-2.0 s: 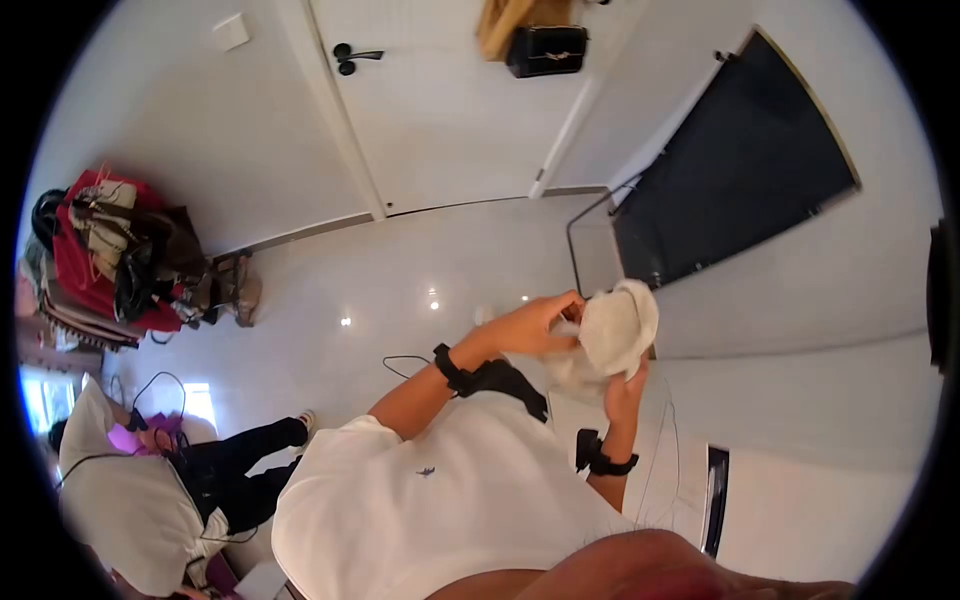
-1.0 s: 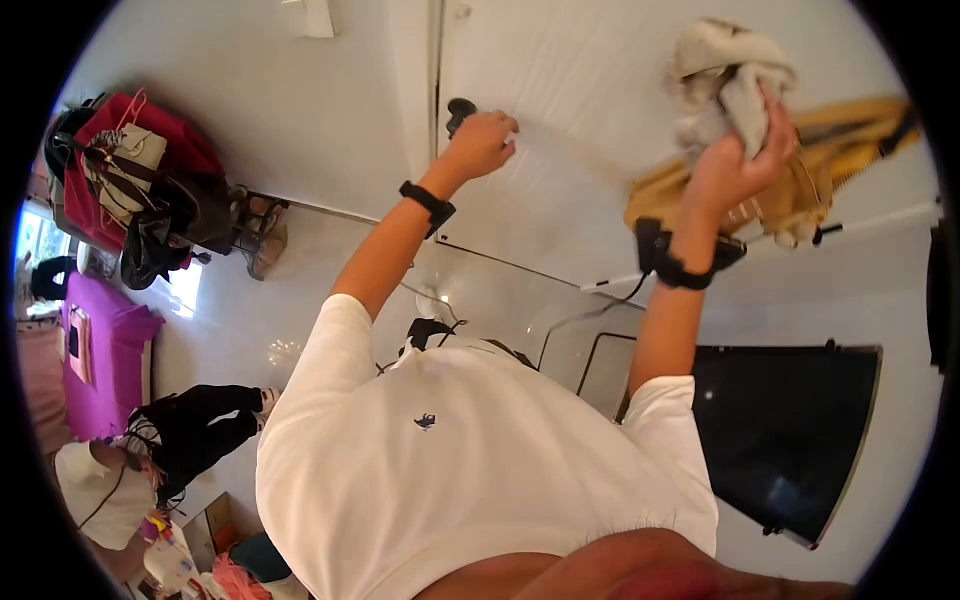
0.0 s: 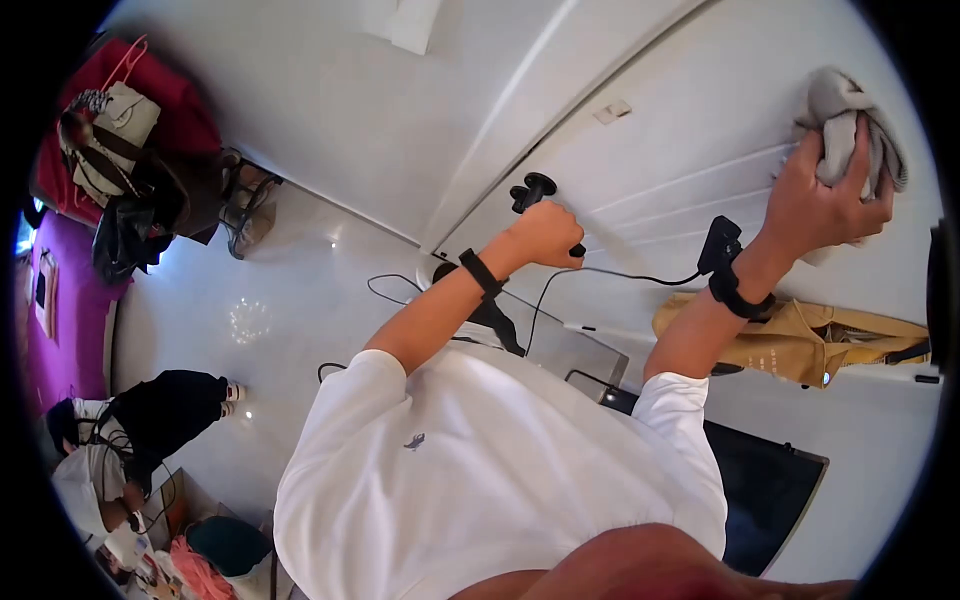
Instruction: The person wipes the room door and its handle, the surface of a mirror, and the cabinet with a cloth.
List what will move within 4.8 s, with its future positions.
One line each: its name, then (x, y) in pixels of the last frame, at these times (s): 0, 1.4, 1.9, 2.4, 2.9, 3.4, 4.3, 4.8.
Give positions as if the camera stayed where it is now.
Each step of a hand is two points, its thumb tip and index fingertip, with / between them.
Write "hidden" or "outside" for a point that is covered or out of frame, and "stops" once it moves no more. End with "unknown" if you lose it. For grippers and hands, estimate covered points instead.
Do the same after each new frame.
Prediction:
beige cleaning cloth: (847, 132) (512, 147) (593, 154) (626, 213) (513, 224) (554, 227) (569, 231) (621, 287)
left hand: (576, 262)/(555, 245) (505, 152)/(499, 130) (578, 166)/(595, 139) (611, 205)/(609, 157) (518, 230)/(523, 212) (508, 255)/(508, 242) (540, 241)/(560, 221) (548, 240)/(554, 225)
right hand: (805, 133)/(846, 119) (532, 212)/(549, 228) (538, 220)/(548, 222) (544, 218)/(566, 193) (496, 278)/(541, 225) (572, 248)/(578, 216) (564, 252)/(584, 226) (621, 285)/(636, 289)

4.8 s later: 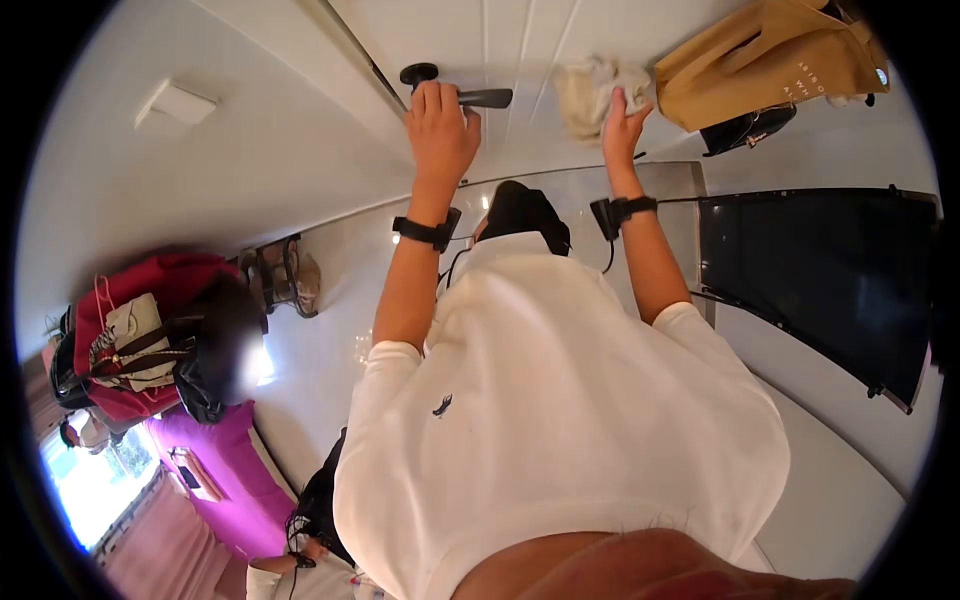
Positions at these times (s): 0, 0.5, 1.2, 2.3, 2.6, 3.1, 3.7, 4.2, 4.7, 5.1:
beige cleaning cloth: (597, 94) (540, 100) (541, 74) (563, 34) (552, 58) (543, 88) (744, 271) (879, 400) (841, 397) (828, 357)
left hand: (468, 109)/(456, 93) (469, 112)/(455, 90) (467, 112)/(456, 92) (465, 114)/(458, 91) (462, 109)/(457, 90) (472, 109)/(466, 86) (753, 278)/(764, 271) (900, 300)/(908, 300) (893, 221)/(899, 212) (894, 216)/(896, 203)
right hand: (593, 92)/(615, 86) (534, 103)/(545, 88) (529, 75)/(553, 47) (568, 47)/outside (554, 63)/(573, 30) (568, 109)/(572, 91) (751, 278)/(766, 269) (870, 403)/(875, 415) (842, 387)/(845, 392) (829, 369)/(835, 373)

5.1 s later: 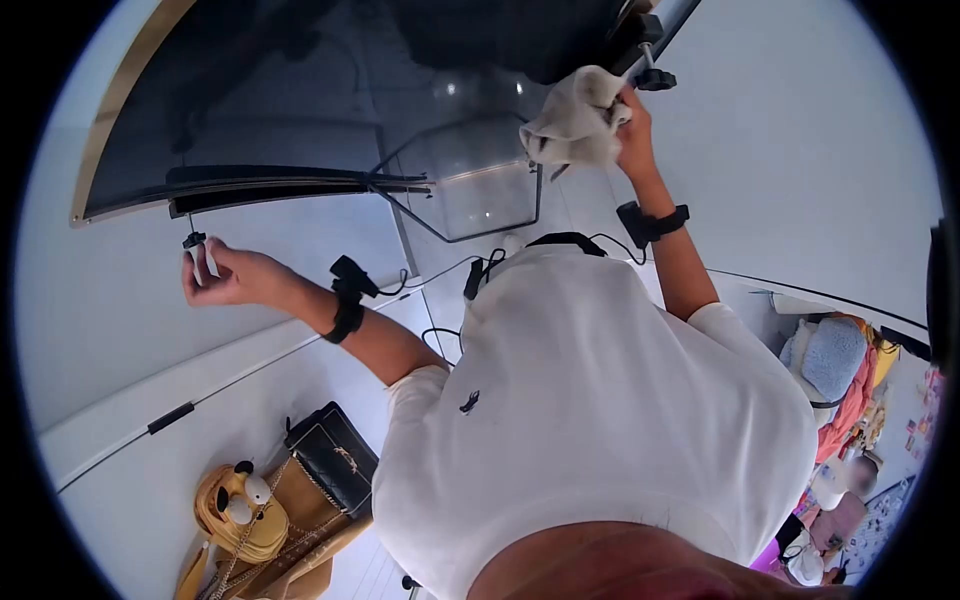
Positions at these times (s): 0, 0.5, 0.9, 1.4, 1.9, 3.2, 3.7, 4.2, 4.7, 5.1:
beige cleaning cloth: (578, 120) (580, 91) (576, 116) (576, 124) (579, 126) (265, 226) (333, 197) (340, 197) (280, 200) (327, 194)
left hand: (214, 240)/(195, 255) (537, 152)/(530, 128) (590, 124)/(597, 114) (578, 125)/(585, 114) (579, 133)/(574, 116) (251, 225)/(236, 227) (303, 186)/(287, 194) (318, 189)/(306, 201) (253, 190)/(241, 204) (303, 188)/(296, 197)
right hand: (600, 113)/(606, 86) (604, 96)/(619, 74) (590, 132)/(602, 108) (589, 134)/(594, 109) (591, 131)/(594, 108) (468, 174)/(457, 160) (576, 70)/(627, 33) (589, 69)/(615, 61) (591, 77)/(614, 78) (600, 83)/(621, 74)

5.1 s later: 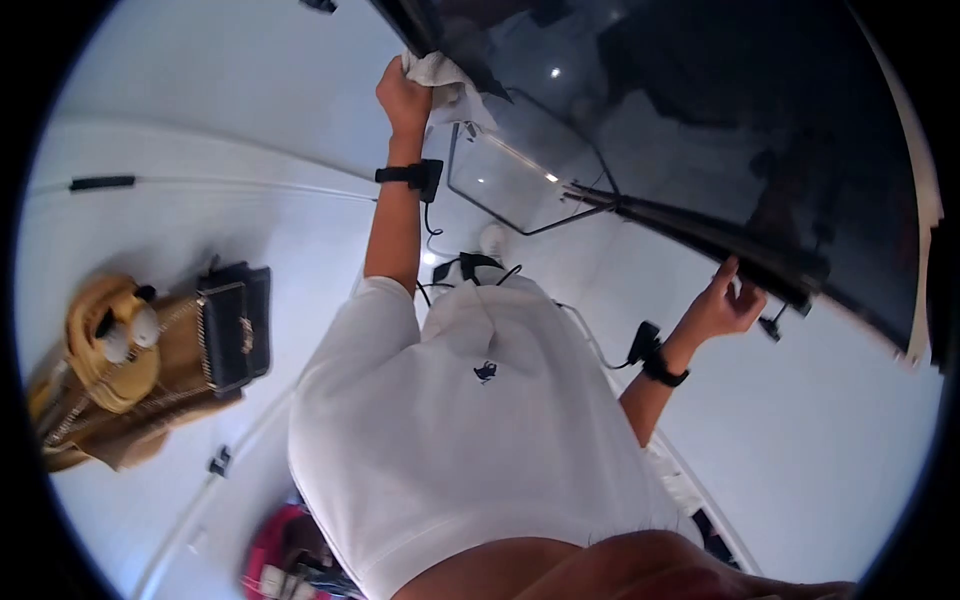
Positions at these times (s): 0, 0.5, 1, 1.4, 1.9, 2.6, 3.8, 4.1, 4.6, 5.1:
beige cleaning cloth: (447, 85) (447, 112) (448, 114) (420, 75) (545, 184) (637, 264) (727, 388) (715, 455) (729, 484) (732, 477)
left hand: (435, 59)/(417, 58) (447, 97)/(438, 97) (439, 97)/(430, 91) (417, 70)/(404, 49) (554, 181)/(556, 168) (607, 268)/(618, 262) (710, 393)/(738, 384) (701, 460)/(726, 457) (718, 484)/(744, 483) (718, 480)/(747, 478)
right hand: (730, 260)/(746, 270) (731, 261)/(747, 264) (720, 248)/(722, 247) (715, 243)/(720, 241) (705, 243)/(712, 243) (642, 282)/(651, 270) (701, 467)/(711, 474) (708, 523)/(712, 538) (714, 510)/(722, 531) (715, 511)/(723, 531)

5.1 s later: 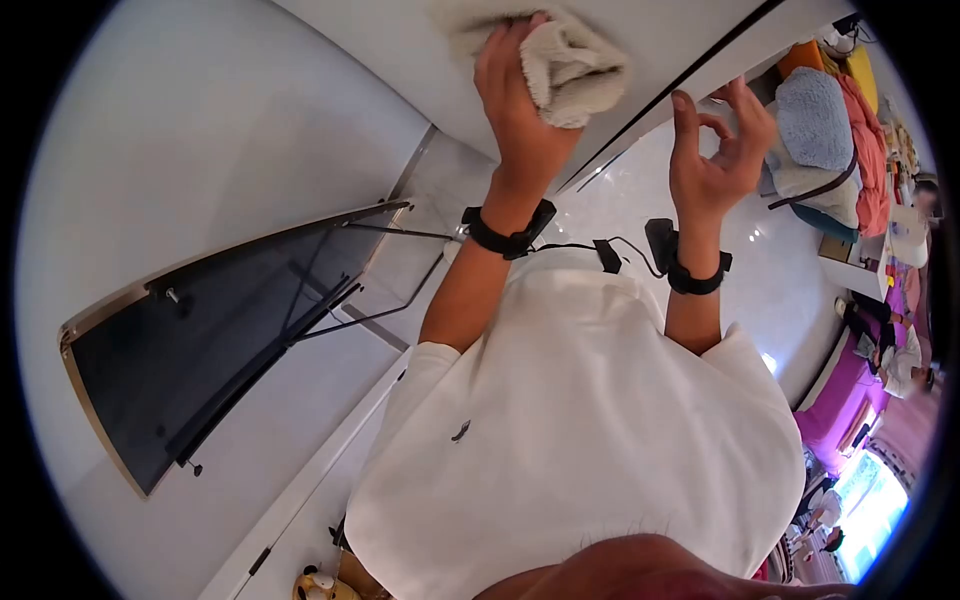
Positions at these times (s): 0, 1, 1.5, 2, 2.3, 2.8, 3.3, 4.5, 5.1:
beige cleaning cloth: (567, 66) (589, 122) (555, 139) (576, 133) (538, 121) (428, 81) (517, 104) (617, 74) (502, 56)
left hand: (594, 91)/(551, 33) (602, 145)/(579, 93) (542, 111)/(526, 97) (570, 138)/(558, 120) (539, 101)/(526, 79) (449, 87)/(443, 72) (511, 82)/(512, 75) (611, 118)/(612, 71) (483, 39)/(477, 30)
right hand: (672, 95)/(729, 72) (686, 107)/(717, 100) (697, 110)/(720, 105) (689, 124)/(714, 121) (682, 124)/(710, 120) (610, 144)/(620, 138) (535, 204)/(541, 162) (595, 108)/(616, 71) (533, 106)/(537, 85)

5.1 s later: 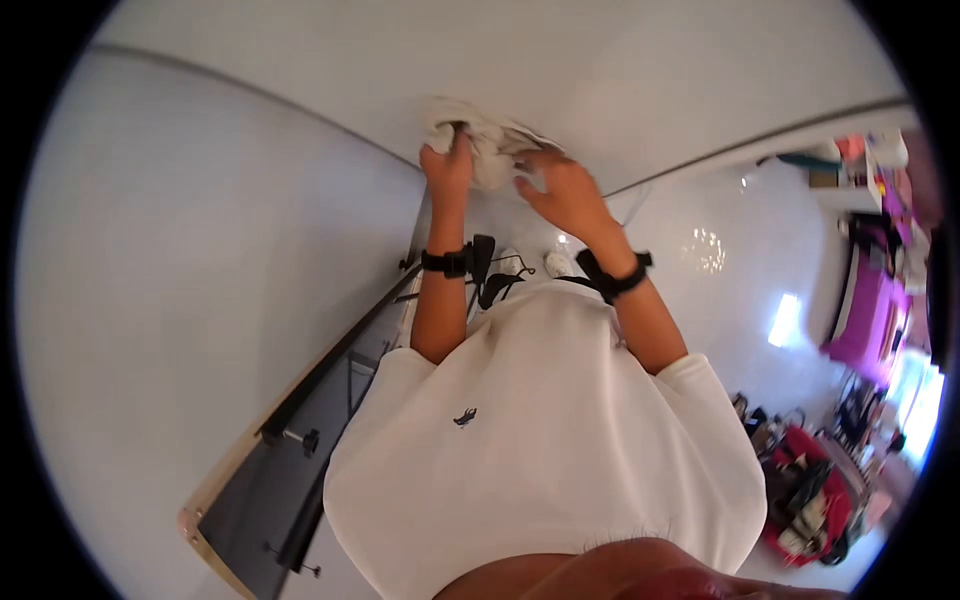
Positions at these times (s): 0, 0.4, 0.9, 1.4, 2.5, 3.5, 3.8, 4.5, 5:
beige cleaning cloth: (480, 139) (299, 97) (455, 161) (588, 206) (671, 126) (662, 146) (595, 183) (670, 172) (653, 184)
left hand: (458, 129)/(448, 118) (291, 96)/(273, 109) (455, 167)/(448, 167) (585, 204)/(597, 222) (678, 131)/(646, 104) (658, 146)/(638, 127) (591, 182)/(583, 164) (644, 220)/(651, 155) (641, 227)/(638, 167)
right hand: (524, 187)/(522, 165) (756, 125)/(831, 143) (758, 131)/(802, 133) (756, 117)/(802, 117) (612, 207)/(650, 172) (610, 210)/(637, 168) (613, 229)/(650, 183) (675, 193)/(691, 166) (667, 203)/(670, 181)

